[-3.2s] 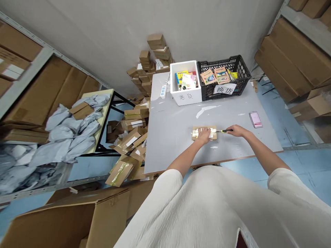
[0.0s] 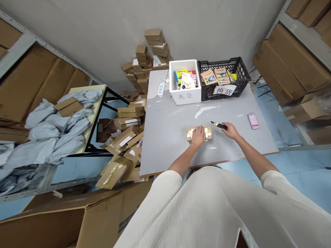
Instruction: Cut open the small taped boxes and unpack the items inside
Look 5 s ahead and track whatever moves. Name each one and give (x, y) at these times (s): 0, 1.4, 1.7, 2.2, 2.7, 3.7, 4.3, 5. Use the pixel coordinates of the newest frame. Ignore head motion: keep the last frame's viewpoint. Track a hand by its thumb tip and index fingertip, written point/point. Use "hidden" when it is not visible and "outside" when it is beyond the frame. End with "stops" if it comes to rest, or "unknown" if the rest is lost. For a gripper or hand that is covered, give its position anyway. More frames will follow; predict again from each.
black and yellow utility knife: (220, 125) (213, 128) (213, 134) (215, 133) (212, 132) (214, 136) (214, 135) (216, 133)
right hand: (221, 129)/(220, 124) (212, 130)/(214, 128) (210, 131)/(210, 133) (216, 134)/(217, 135) (214, 133)/(215, 134) (217, 138)/(213, 134) (217, 137)/(214, 132) (218, 135)/(215, 131)

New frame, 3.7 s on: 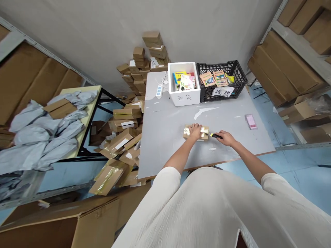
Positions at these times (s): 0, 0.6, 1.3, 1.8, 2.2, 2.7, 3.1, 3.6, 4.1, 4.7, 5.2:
black and yellow utility knife: (216, 136) (216, 135) (217, 133) (223, 128) (223, 133) (223, 132) (221, 136) stops
left hand: (200, 133)/(202, 127) (201, 132)/(202, 126) (200, 132)/(202, 127) (201, 134)/(201, 127) (198, 139)/(196, 131) (193, 140)/(191, 132) (192, 141)/(186, 130) (188, 142)/(186, 133) (186, 140)/(188, 142) (190, 146)/(192, 140) (188, 146)/(188, 132)
right hand: (217, 138)/(214, 134) (217, 137)/(214, 132) (218, 135)/(215, 131) (225, 132)/(224, 128) (225, 136)/(225, 134) (222, 135)/(223, 132) (209, 134)/(207, 130) (208, 130)/(204, 125) (205, 129)/(203, 126) (203, 134)/(204, 127) (201, 137)/(202, 127)

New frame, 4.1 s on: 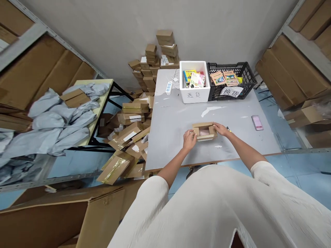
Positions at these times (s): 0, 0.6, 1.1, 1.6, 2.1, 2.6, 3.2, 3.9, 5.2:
small pink picture booklet: hidden (203, 135) (203, 135) (203, 135) (203, 135) hidden hidden (208, 130) (227, 135)
white translucent wrapping sheet: hidden (203, 135) (203, 135) (203, 135) (203, 135) (196, 136) (196, 136) (206, 125) (225, 130)
left hand: (195, 135)/(196, 137) (198, 141)/(200, 136) (196, 141)/(197, 127) stops
right hand: (214, 125)/(211, 123) (211, 131)/(212, 124) (208, 134)/(210, 124) (221, 132)/(222, 124) (212, 130)/(206, 126) (199, 138)/(197, 138) (200, 137)/(198, 139) (212, 127)/(209, 128) (227, 126)/(224, 125)

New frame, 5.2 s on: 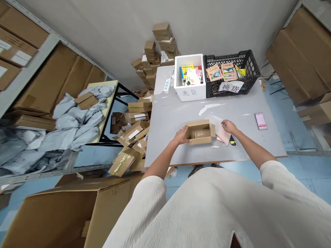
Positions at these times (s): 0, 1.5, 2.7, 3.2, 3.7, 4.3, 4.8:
small taped cardboard box: (199, 132) (183, 109) stops
white translucent wrapping sheet: (221, 130) (209, 122) (220, 127) (218, 126) (207, 126) (182, 109) (181, 105)
left hand: (191, 142)/(189, 125) (176, 121)/(175, 113) (214, 140)/(217, 134) (217, 132)/(215, 123) (203, 125)/(203, 124) (175, 111)/(175, 109) (173, 108)/(175, 105)
right hand: (223, 126)/(221, 124) (189, 118)/(189, 110) unknown

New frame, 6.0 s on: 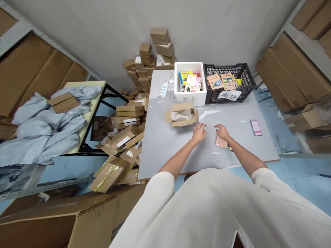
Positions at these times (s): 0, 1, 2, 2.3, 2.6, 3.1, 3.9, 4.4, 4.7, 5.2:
small pink picture booklet: (221, 141) (222, 138) (208, 142) (207, 142) (207, 143) (207, 138) (202, 140) (201, 139) (201, 140) (200, 134)
left hand: (204, 131)/(208, 127) (221, 148)/(220, 141) (202, 145)/(202, 142) (206, 148)/(205, 144) (205, 147)/(202, 143) (202, 143)/(201, 140) (199, 139)/(199, 140) (202, 137)/(201, 140) (199, 137)/(199, 140) (197, 136)/(197, 136)
right hand: (217, 131)/(213, 128) (225, 140)/(225, 135) (216, 144)/(213, 142) (212, 145)/(211, 142) (211, 146)/(212, 144) (209, 142)/(209, 140) (207, 142)/(207, 141) (203, 147)/(201, 143) (205, 146)/(204, 141) (204, 142)/(206, 141)

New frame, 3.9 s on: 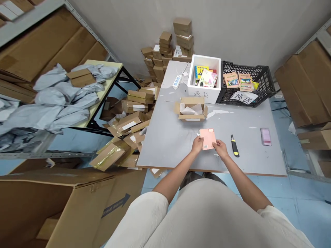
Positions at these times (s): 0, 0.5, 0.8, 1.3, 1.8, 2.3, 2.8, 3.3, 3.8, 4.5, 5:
small pink picture booklet: (208, 138) (207, 137) (206, 139) (207, 132) (225, 123) (246, 104) (247, 85) stops
left hand: (204, 137)/(204, 138) (208, 135)/(207, 139) (205, 135)/(204, 138) (204, 134)/(204, 133) (220, 130)/(219, 129) (241, 110)/(238, 111) (244, 91)/(241, 92) (232, 90)/(234, 87) (228, 95)/(231, 92) (186, 111)/(188, 107) (180, 114)/(177, 107)
right hand: (212, 142)/(212, 141) (208, 146)/(206, 142) (210, 145)/(209, 140) (210, 141)/(212, 141) (230, 130)/(230, 131) (251, 112)/(249, 112) (252, 92)/(251, 94) (246, 93)/(244, 91) (241, 100)/(238, 97) (211, 115)/(208, 112) (196, 122)/(200, 110)

